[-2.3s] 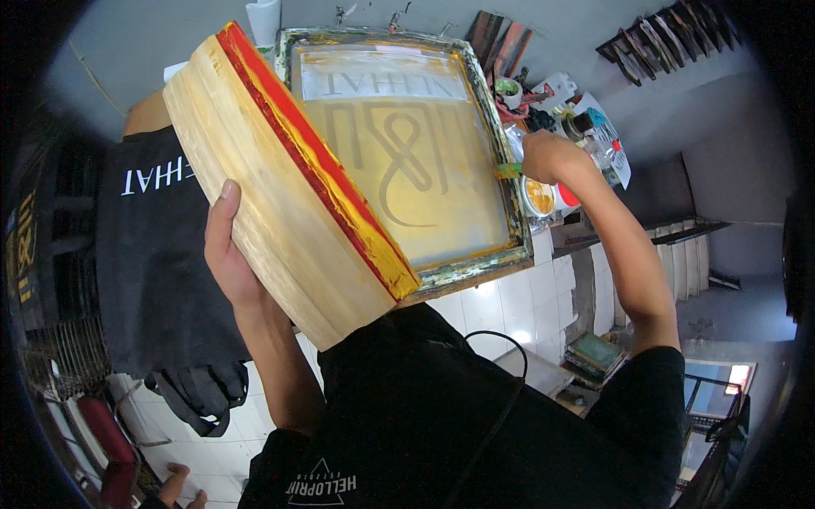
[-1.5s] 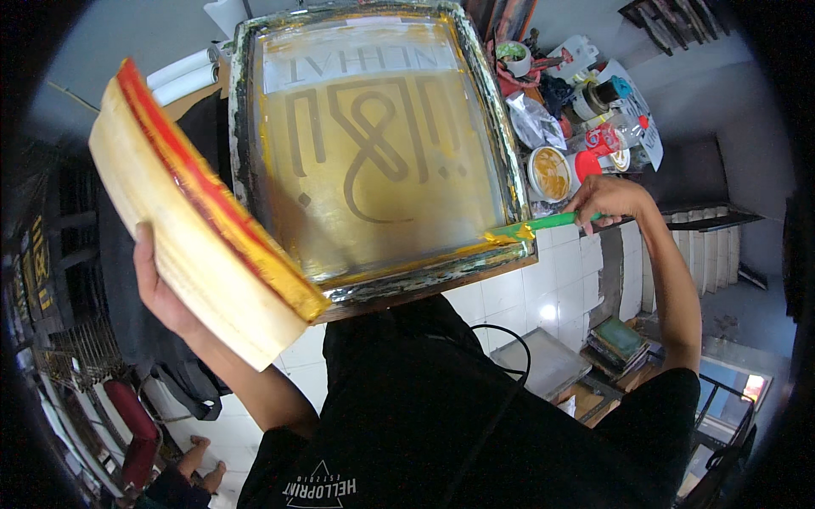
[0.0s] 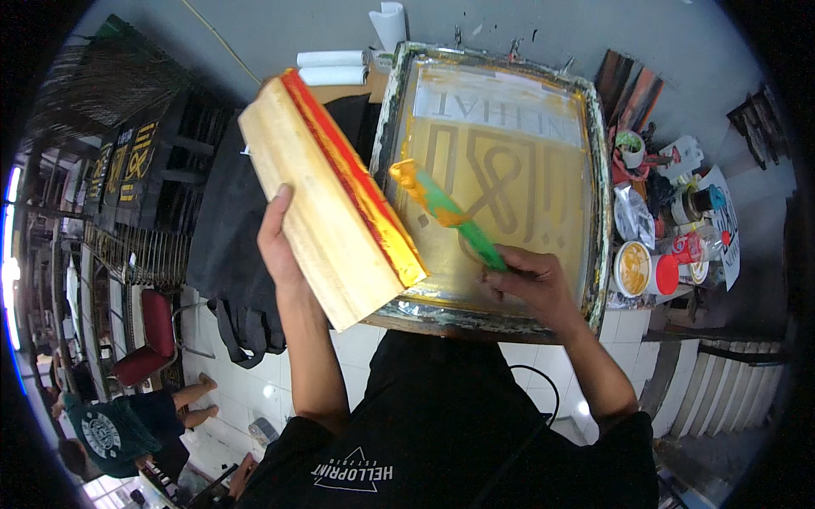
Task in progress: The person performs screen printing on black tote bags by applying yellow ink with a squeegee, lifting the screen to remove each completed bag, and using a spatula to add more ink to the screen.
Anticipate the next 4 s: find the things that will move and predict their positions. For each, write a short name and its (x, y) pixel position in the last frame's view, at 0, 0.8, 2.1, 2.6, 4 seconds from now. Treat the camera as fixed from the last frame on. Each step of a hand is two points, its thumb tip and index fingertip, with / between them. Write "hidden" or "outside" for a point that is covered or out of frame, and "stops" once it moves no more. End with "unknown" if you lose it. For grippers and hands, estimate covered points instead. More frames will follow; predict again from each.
wooden squeegee with red blade: (331, 201) (296, 201) (246, 250) (260, 254) (554, 106)
green ink spatula: (452, 216) (486, 165) (429, 282) (450, 288) (610, 264)
left hand: (285, 191)/(316, 175) (241, 200)/(279, 171) (189, 257)/(216, 218) (207, 257)/(236, 221) (559, 190)/(533, 146)
right hand: (492, 283)/(479, 253) (512, 199)/(509, 186) (469, 293)/(472, 287) (491, 289)/(496, 298) (625, 302)/(610, 304)

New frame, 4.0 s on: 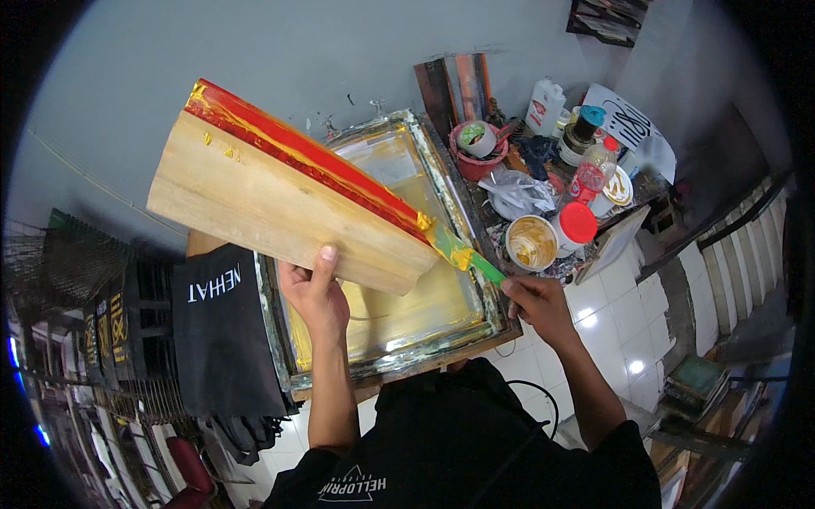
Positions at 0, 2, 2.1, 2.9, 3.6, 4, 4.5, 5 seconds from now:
wooden squeegee with red blade: (295, 191) (430, 243) (430, 243) (449, 184) (452, 148) (488, 189) (485, 187) (463, 133)
green ink spatula: (474, 260) (540, 258) (540, 258) (526, 208) (585, 153) (534, 203) (553, 219) (562, 240)
left hand: (327, 247)/(305, 225) (449, 224)/(455, 213) (450, 223)/(455, 212) (484, 206)/(468, 182) (453, 176)/(439, 154) (457, 177)/(462, 169) (453, 174)/(464, 168) (470, 180)/(453, 150)
right hand: (508, 284)/(501, 292) (563, 284)/(544, 296) (563, 285)/(544, 297) (531, 244)/(512, 248) (594, 216)/(584, 196) (535, 231)/(537, 206) (571, 244)/(575, 226) (586, 267)/(574, 270)

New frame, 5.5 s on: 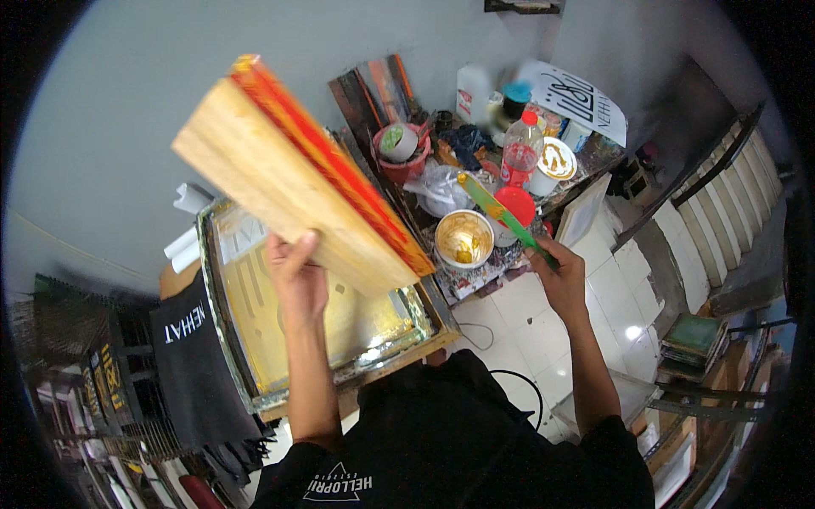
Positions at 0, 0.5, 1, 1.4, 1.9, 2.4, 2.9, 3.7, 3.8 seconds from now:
wooden squeegee with red blade: (303, 178) (245, 269) (298, 255) (386, 223) (390, 206) (355, 161) (291, 200) (265, 240) (264, 241)
green ink spatula: (507, 219) (516, 251) (517, 248) (469, 219) (528, 248) (496, 252) (515, 254) stops
left hand: (311, 235)/(291, 204) (236, 299)/(223, 278) (285, 278)/(276, 258) (342, 224)/(351, 211) (350, 207)/(362, 194) (359, 211)/(341, 175) (286, 247)/(270, 217) (254, 273)/(241, 251) (253, 274)/(240, 251)
right hand: (533, 253)/(528, 245) (536, 269)/(535, 256) (542, 274)/(540, 263) (492, 274)/(490, 248) (536, 269)/(536, 250) (530, 276)/(523, 274) (538, 269)/(536, 256) (544, 267)/(539, 254) (544, 267)/(539, 253)

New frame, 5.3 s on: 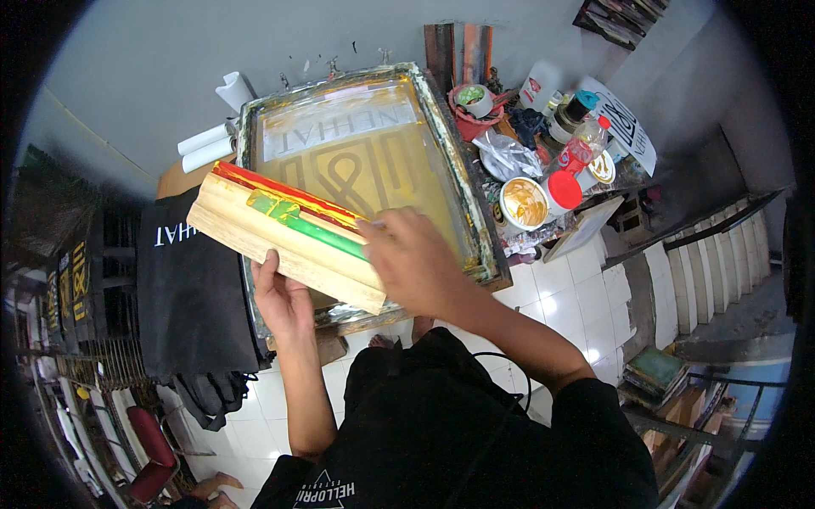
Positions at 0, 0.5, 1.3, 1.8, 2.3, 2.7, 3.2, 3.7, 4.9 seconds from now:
wooden squeegee with red blade: (293, 238) (284, 237) (341, 218) (364, 219) (311, 263) (287, 292) (284, 292) (291, 276) (256, 300)
green ink spatula: (309, 227) (304, 233) (368, 199) (483, 170) (475, 178) (435, 201) (435, 212) (462, 206) (232, 294)
left hand: (272, 254)/(264, 234) (274, 260)/(268, 235) (336, 237)/(317, 216) (348, 240)/(327, 222) (287, 297)/(268, 274) (266, 331)/(248, 311) (260, 330)/(245, 308) (262, 307)/(250, 286) (246, 322)/(234, 302)
right hand: (376, 252)/(366, 224) (333, 272)/(343, 248) (399, 228)/(408, 213) (507, 183)/(495, 190) (496, 199)/(488, 190) (472, 204)/(457, 194) (484, 221)/(468, 210) (484, 226)/(477, 209) (257, 287)/(261, 284)

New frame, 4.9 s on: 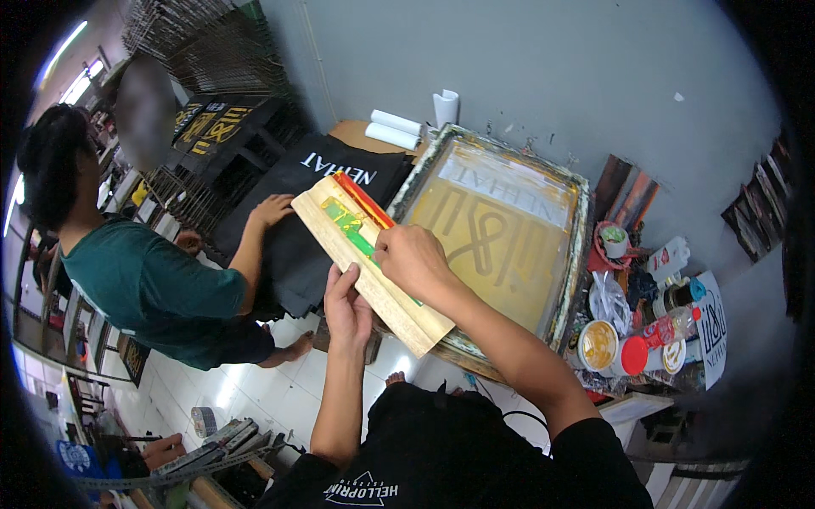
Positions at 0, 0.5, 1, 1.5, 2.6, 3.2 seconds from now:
wooden squeegee with red blade: (372, 261) (295, 239) (210, 248) (174, 237) hidden hidden
green ink spatula: (362, 242) (284, 230) (198, 240) (163, 236) hidden hidden
left hand: (353, 268)/(354, 249) (264, 243)/(270, 230) (186, 259)/(191, 248) (153, 253)/(156, 246) (491, 208)/(506, 191) (390, 161)/(445, 158)
right hand: (384, 253)/(387, 253) (524, 265)/(528, 252) (585, 360)/(584, 354) (576, 358)/(576, 353) (628, 324)/(629, 319) (716, 255)/(687, 187)

